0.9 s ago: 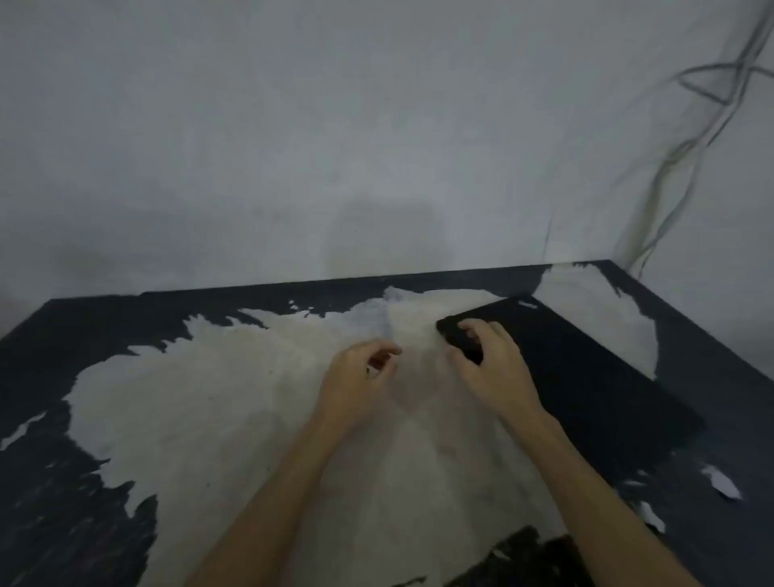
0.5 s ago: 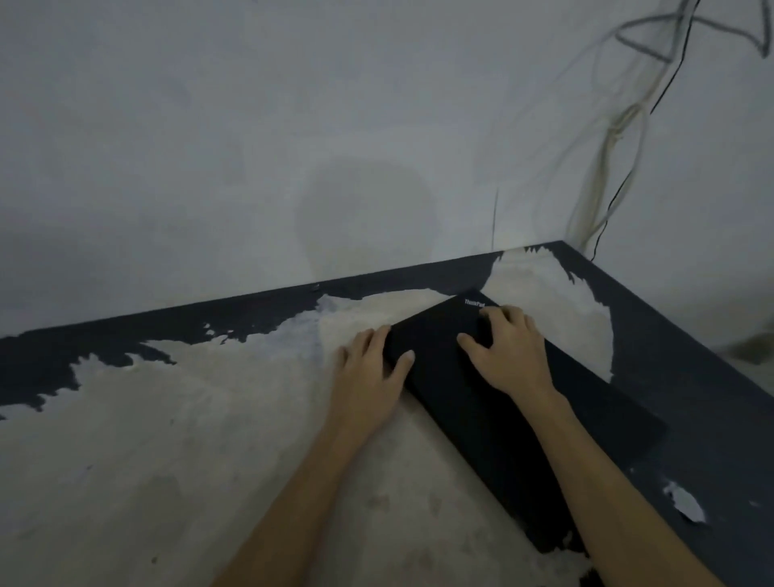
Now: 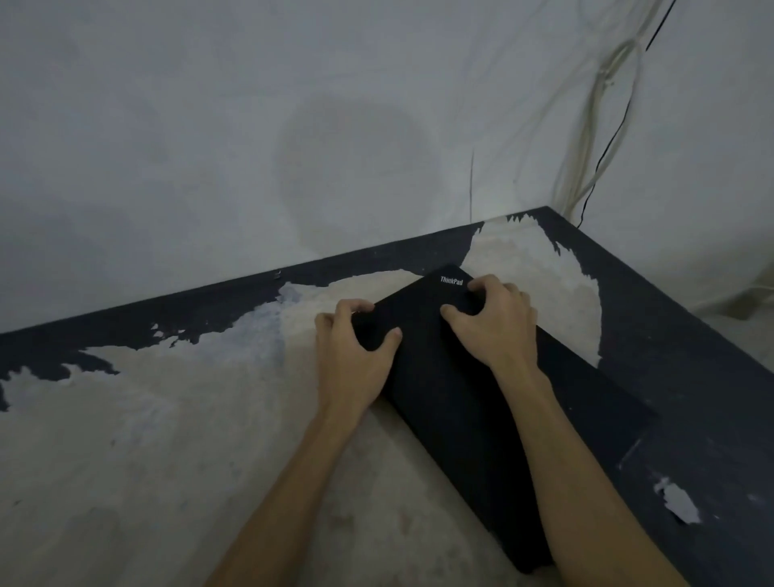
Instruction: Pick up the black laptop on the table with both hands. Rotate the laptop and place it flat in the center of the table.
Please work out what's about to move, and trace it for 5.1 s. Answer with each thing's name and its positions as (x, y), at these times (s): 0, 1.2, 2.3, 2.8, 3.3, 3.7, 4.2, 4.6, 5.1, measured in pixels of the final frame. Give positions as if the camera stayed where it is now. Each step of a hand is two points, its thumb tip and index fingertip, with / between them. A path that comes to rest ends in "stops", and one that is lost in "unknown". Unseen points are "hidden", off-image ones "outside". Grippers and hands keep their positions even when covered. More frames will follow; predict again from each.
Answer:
black ThinkPad laptop: (490, 393) (395, 401) (129, 366) (117, 335) (54, 365) (107, 387) (173, 385) (182, 388) (196, 391)
left hand: (400, 331)/(374, 305) (319, 279)/(279, 251) outside (70, 354)/outside (1, 375)/outside (26, 387)/outside (83, 391)/(62, 352) (103, 385)/(78, 354) (119, 389)/(99, 375)
right hand: (443, 307)/(469, 288) (409, 291)/(423, 260) (287, 287)/(301, 275) (276, 301)/(287, 292) (249, 310)/(254, 304) (260, 319)/(297, 264) (291, 324)/(322, 278) (288, 327)/(298, 294) (286, 335)/(313, 318)

